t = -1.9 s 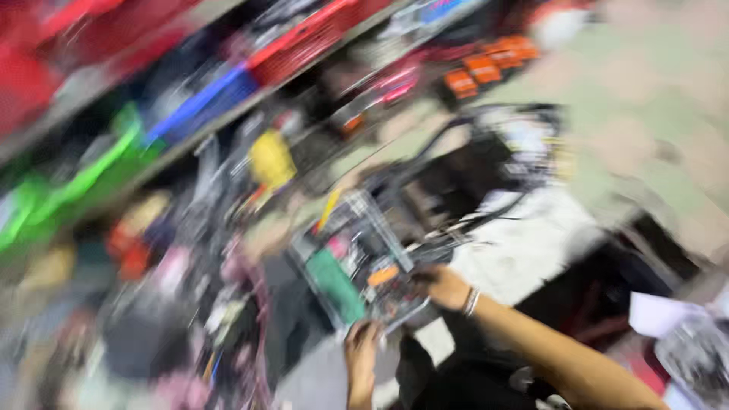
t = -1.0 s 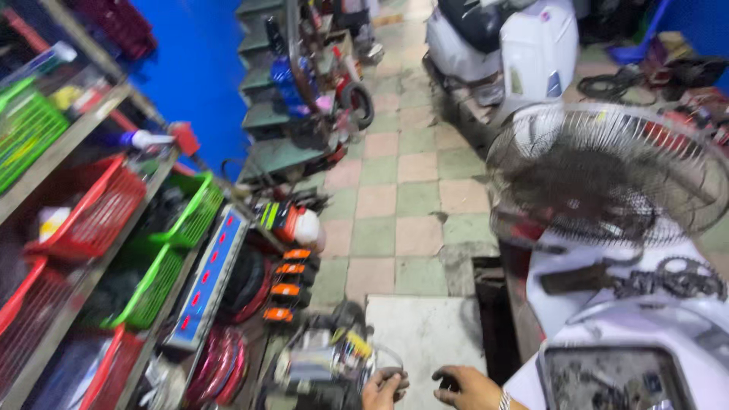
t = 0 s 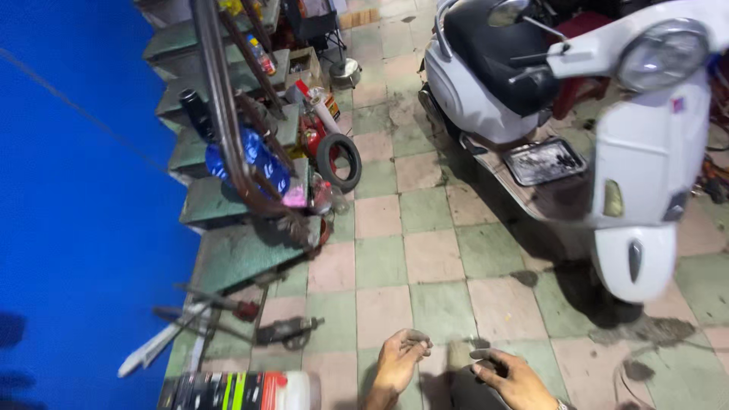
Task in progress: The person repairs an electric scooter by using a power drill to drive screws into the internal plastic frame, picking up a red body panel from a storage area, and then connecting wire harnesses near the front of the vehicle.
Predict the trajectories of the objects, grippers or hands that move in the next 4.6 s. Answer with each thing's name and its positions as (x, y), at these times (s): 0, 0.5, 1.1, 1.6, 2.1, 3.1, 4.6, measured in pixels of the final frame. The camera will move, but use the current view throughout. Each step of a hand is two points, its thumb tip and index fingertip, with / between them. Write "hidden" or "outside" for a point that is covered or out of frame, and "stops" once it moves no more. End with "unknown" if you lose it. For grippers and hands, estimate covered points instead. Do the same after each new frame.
left hand: (424, 350)/(426, 346) (385, 168)/(386, 172) (364, 10)/(365, 15) outside outside outside outside
right hand: (478, 374)/(477, 362) (410, 142)/(410, 143) (379, 19)/(381, 22) outside unknown

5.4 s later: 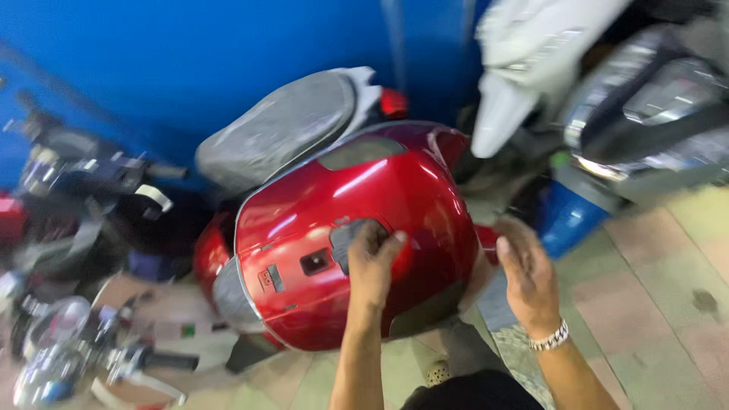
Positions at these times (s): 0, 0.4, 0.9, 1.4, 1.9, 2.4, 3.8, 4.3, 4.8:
red scooter body panel: (353, 237) (676, 304) outside outside hidden hidden hidden hidden hidden
left hand: (398, 233)/(392, 230) outside outside unknown
right hand: (509, 242)/(515, 216) outside outside outside unknown

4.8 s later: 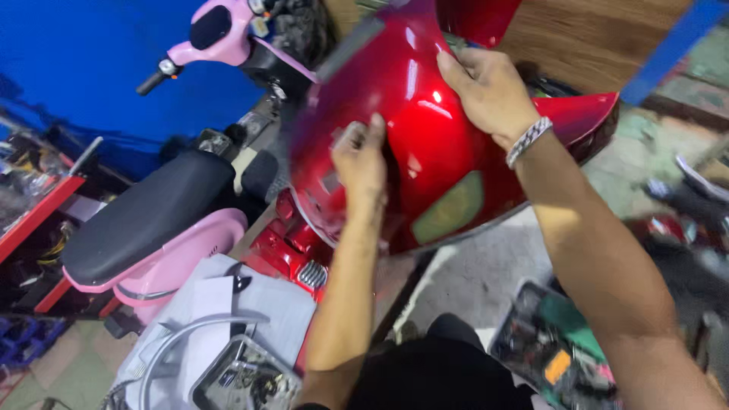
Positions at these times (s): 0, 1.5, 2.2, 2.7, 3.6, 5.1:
red scooter body panel: (416, 137) (422, 81) (432, 106) (433, 111) (401, 105) hidden
left hand: (379, 125)/(373, 154) (394, 95)/(397, 95) (398, 129)/(405, 129) (400, 134)/(404, 134) (377, 113)/(381, 116) outside
right hand: (442, 67)/(439, 74) (412, 119)/(392, 102) (438, 96)/(418, 113) (471, 144)/(466, 154) (425, 68)/(423, 74) outside

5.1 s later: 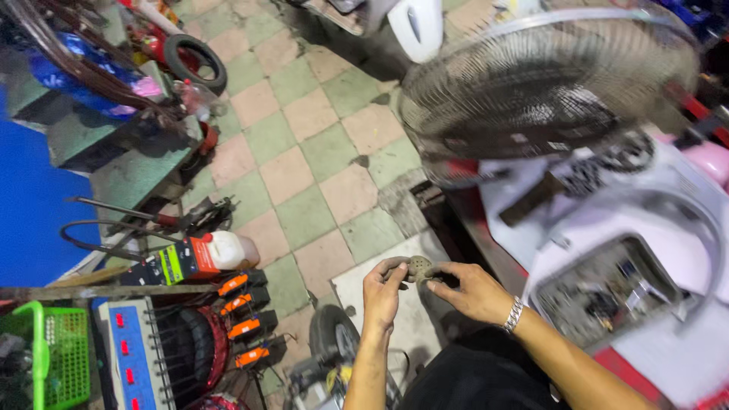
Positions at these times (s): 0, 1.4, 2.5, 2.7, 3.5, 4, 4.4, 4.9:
left hand: (404, 264)/(409, 259) outside outside outside outside outside outside outside
right hand: (430, 285)/(428, 271) outside outside outside outside outside outside outside

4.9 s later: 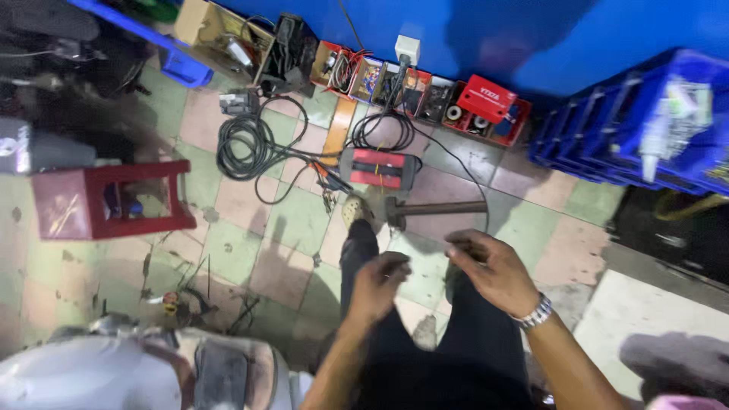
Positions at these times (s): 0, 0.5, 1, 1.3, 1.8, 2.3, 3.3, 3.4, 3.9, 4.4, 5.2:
scissors with red and yellow handles: (166, 301) (166, 301) (166, 301) (166, 301) (166, 301) (166, 301) (166, 301) (166, 301) (166, 301) (166, 301) (134, 282)
small blue wire connector: hidden hidden hidden hidden hidden hidden hidden hidden hidden (31, 294) (51, 272)
left hand: (405, 268)/(407, 258) (350, 122)/(349, 123) (369, 86)/(373, 84) stops
right hand: (450, 252)/(447, 240) (351, 135)/(351, 135) (348, 125)/(351, 123) (351, 129)/(353, 127) (352, 130)/(353, 127) (351, 126)/(352, 128) (364, 289)/(372, 297) (342, 297)/(352, 304) (193, 260)/(204, 263) (25, 293)/(38, 295) (46, 272)/(54, 273)

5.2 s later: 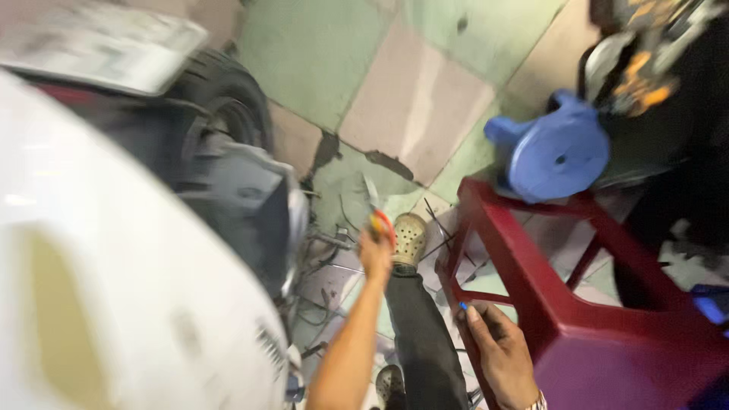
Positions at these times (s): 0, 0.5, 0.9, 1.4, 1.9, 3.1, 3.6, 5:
scissors with red and yellow handles: (378, 219) hidden hidden hidden hidden outside outside outside

